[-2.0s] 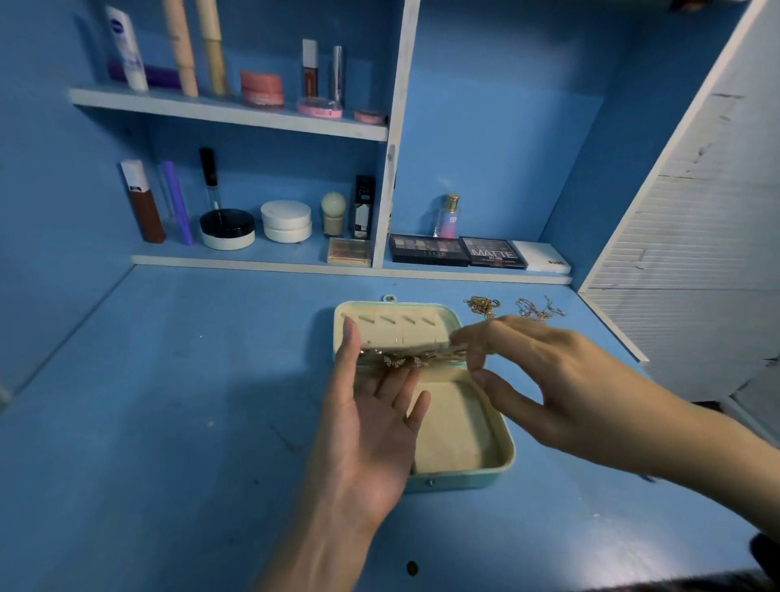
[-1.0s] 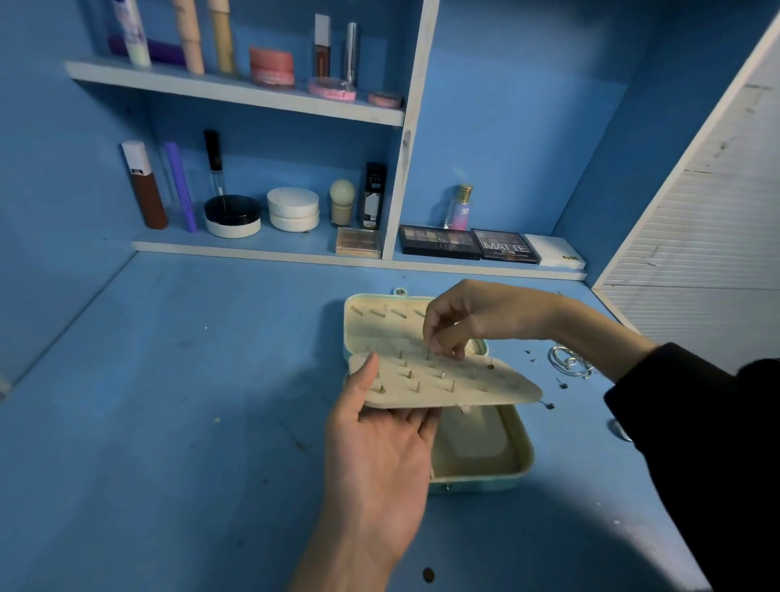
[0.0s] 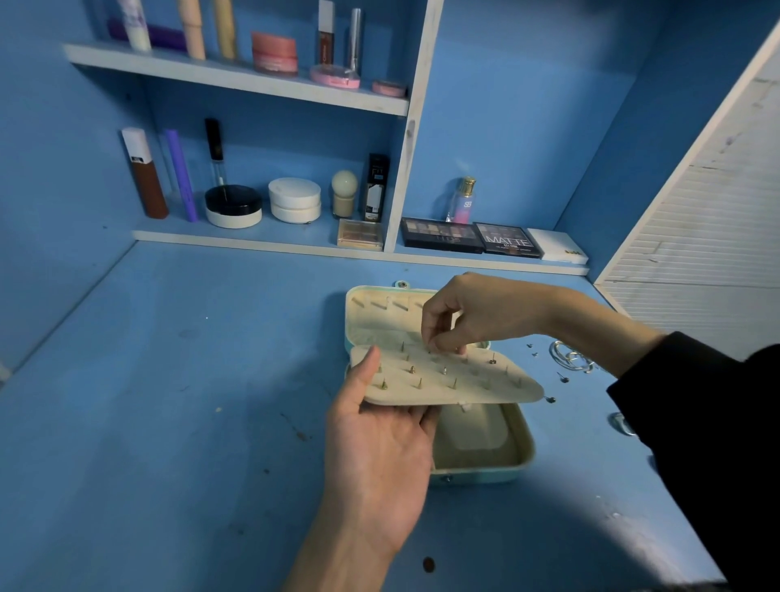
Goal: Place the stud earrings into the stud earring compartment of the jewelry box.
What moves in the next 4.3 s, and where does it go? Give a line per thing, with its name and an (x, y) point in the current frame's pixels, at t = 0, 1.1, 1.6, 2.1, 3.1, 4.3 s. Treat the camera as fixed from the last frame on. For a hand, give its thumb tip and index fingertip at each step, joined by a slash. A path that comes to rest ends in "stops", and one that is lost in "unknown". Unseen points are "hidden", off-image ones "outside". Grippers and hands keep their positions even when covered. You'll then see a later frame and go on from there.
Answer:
cream earring panel of the jewelry box: (441, 377) (442, 379) (443, 374) (439, 365) (430, 304) (421, 302)
left hand: (383, 348)/(410, 324) (380, 344)/(412, 324) (370, 338)/(413, 322) (360, 332)/(412, 324) (349, 311)/(360, 278) (355, 314)/(355, 270)
right hand: (434, 346)/(428, 351) (430, 347)/(435, 356) (432, 326)/(440, 331) (466, 401)/(472, 373) (444, 264)/(461, 261) (550, 405)/(541, 394)

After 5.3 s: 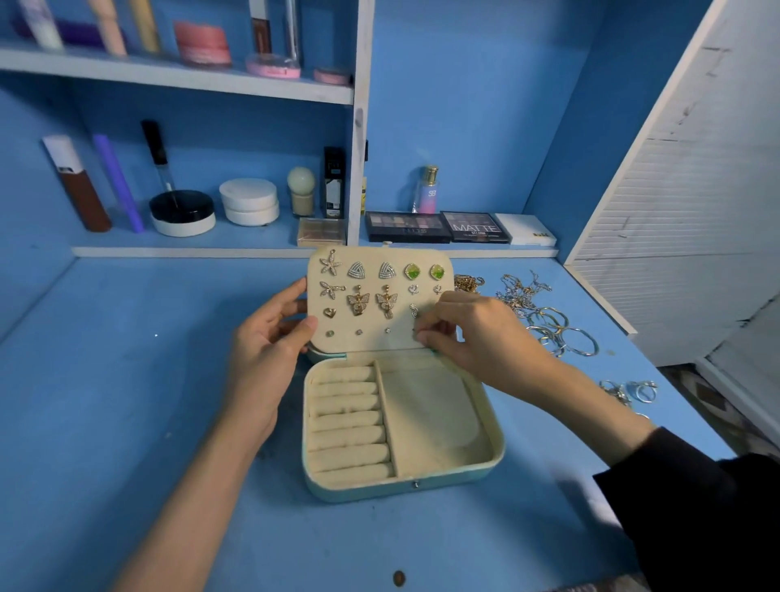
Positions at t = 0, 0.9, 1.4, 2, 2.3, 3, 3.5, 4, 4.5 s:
cream earring panel of the jewelry box: (380, 299) (381, 300) (380, 301) (382, 299) (385, 297) (388, 302) (393, 316) (397, 344) (402, 365)
left hand: (315, 320)/(310, 273) (314, 319)/(310, 273) (315, 320)/(309, 273) (315, 321)/(311, 273) (316, 326)/(312, 280) (400, 348)/(424, 339) (410, 352)/(426, 339) (418, 332)/(420, 321) (423, 385)/(423, 344)
right hand: (417, 332)/(417, 333) (496, 307)/(489, 305) (509, 343)/(506, 344) (453, 252)/(448, 257) (417, 252)/(409, 256) (423, 271)/(419, 274) (441, 300)/(437, 302) (457, 342)/(447, 336) (443, 324)/(437, 334)

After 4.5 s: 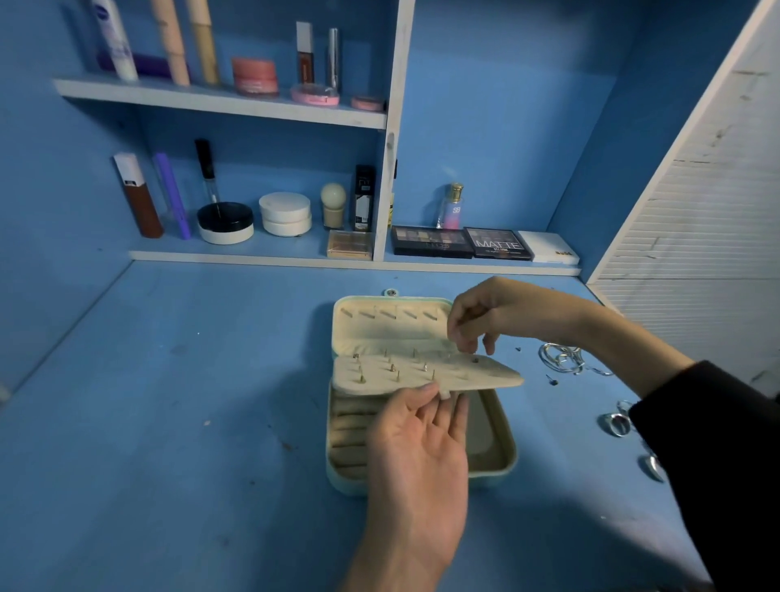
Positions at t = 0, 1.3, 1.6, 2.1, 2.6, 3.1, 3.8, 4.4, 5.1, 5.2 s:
cream earring panel of the jewelry box: (422, 372) (419, 373) (419, 373) (419, 375) (418, 376) (418, 376) (417, 376) (418, 376) (414, 321) (413, 317)
left hand: (440, 391)/(442, 354) (451, 395)/(442, 352) (445, 395)/(441, 356) (440, 395)/(435, 352) (446, 399)/(439, 351) (450, 403)/(441, 348) (440, 398)/(444, 353) (439, 394)/(437, 361) (419, 371)/(441, 359) (406, 361)/(423, 346)
right hand: (462, 337)/(455, 346) (447, 348)/(446, 353) (448, 349)/(445, 355) (445, 351)/(439, 358) (445, 351)/(440, 361) (447, 351)/(440, 360) (439, 352)/(443, 356) (464, 405)/(468, 376) (456, 292)/(460, 288) (452, 282)/(457, 279)

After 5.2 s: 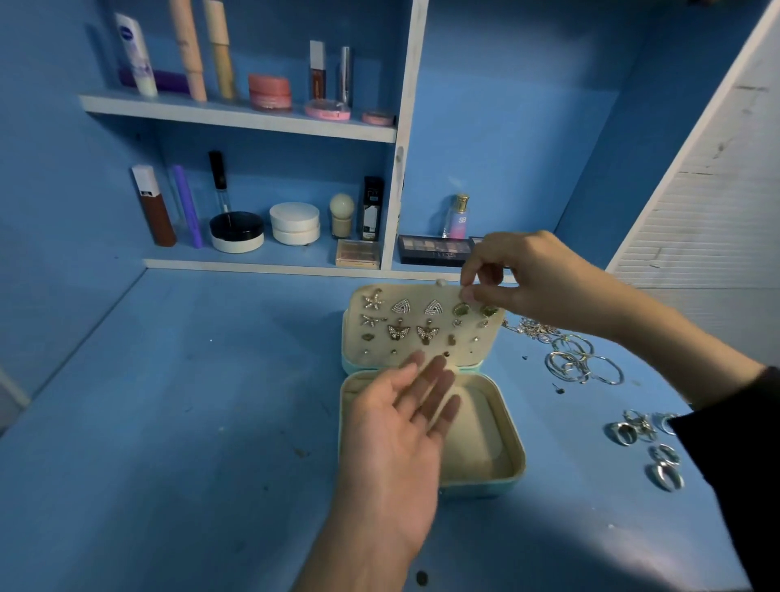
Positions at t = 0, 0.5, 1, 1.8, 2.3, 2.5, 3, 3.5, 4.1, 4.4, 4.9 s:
small dark stud earring: (559, 391) (559, 391) (559, 391) (501, 363) (469, 353) stops
tiny earring back: (524, 358) (524, 358) (524, 358) (524, 358) (524, 358) (524, 358) (524, 358) (523, 356) (518, 357) (507, 362) (506, 361)
left hand: (417, 370)/(434, 354) (347, 322)/(353, 301) stops
right hand: (461, 292)/(466, 289) (462, 286)/(453, 265) (543, 376)/(555, 371) (502, 356)/(501, 362) (469, 346)/(473, 352) (467, 344)/(473, 348) (525, 334)/(518, 337) (527, 354)/(520, 356) (521, 355)/(523, 360) (507, 368)/(510, 369) (506, 368)/(502, 365)

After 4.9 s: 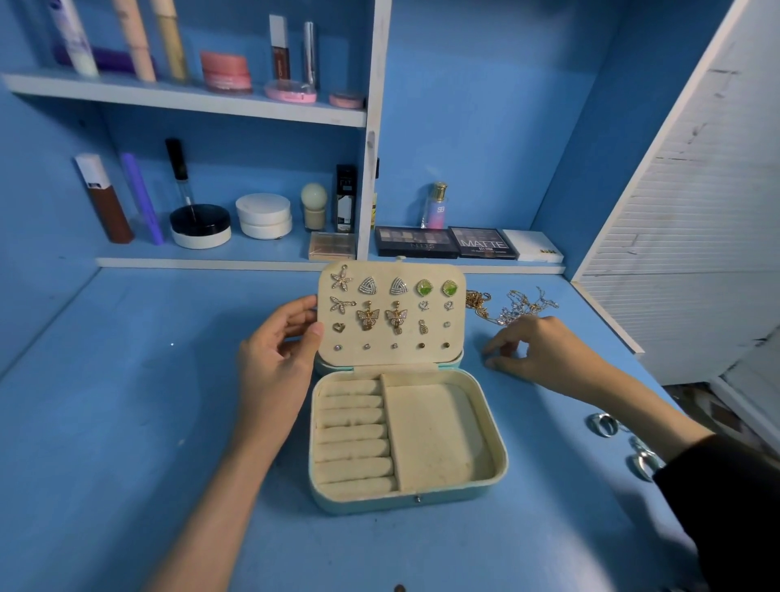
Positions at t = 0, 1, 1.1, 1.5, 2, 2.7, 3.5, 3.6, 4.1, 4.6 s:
cream earring panel of the jewelry box: (391, 314) (392, 313) (393, 313) (394, 314) (397, 317) (396, 347) (409, 380) stops
left hand: (319, 325)/(324, 297) (318, 325)/(324, 297) (311, 323)/(314, 295) (465, 378)/(478, 360) (448, 364)/(460, 350) (483, 330)/(472, 316) (492, 390)/(466, 346) (478, 391)/(465, 344) stops
right hand: (487, 362)/(482, 359) (433, 267)/(432, 272) (435, 268)/(433, 274) (438, 274)/(438, 276) (446, 280)/(448, 286) (479, 352)/(475, 347) (454, 342)/(452, 351) (455, 343)/(453, 352) (455, 344)/(450, 353) (450, 346)/(445, 353)

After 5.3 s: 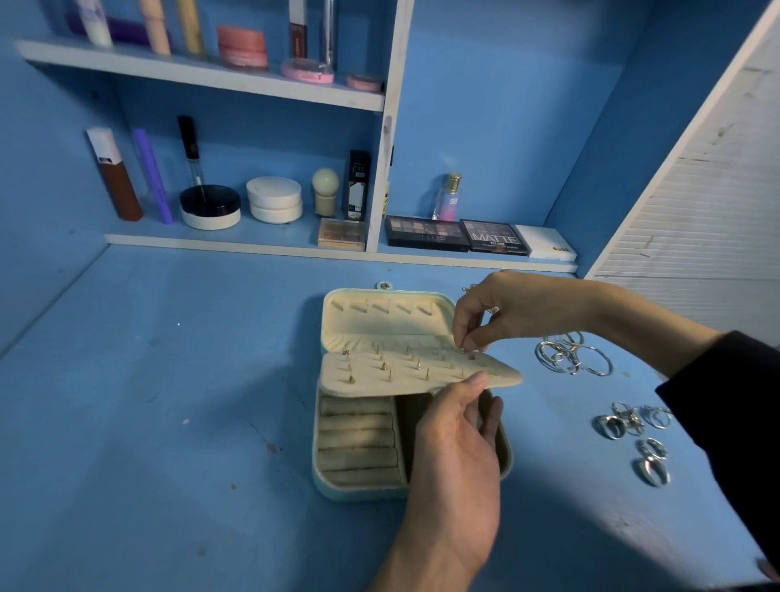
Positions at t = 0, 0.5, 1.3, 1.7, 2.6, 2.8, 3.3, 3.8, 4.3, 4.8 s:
cream earring panel of the jewelry box: (416, 372) (415, 373) (416, 371) (416, 371) (421, 350) (420, 349) (416, 363) (415, 370) (413, 379) (412, 389)
left hand: (490, 386)/(474, 342) (488, 388)/(476, 353) (490, 382)/(482, 352) (485, 379)/(478, 363) (482, 365)/(477, 343) (478, 367)/(480, 356) (456, 362)/(472, 359) (457, 382)/(465, 362) (447, 390)/(441, 359) (448, 400)/(450, 370)
right hand: (464, 343)/(457, 348) (460, 346)/(470, 348) (460, 346)/(475, 344) (489, 372)/(498, 363) (498, 355)/(504, 341) (498, 353)/(504, 338) (498, 381)/(502, 365) (468, 370)/(452, 371) (466, 375)/(455, 382) (473, 395)/(466, 399)

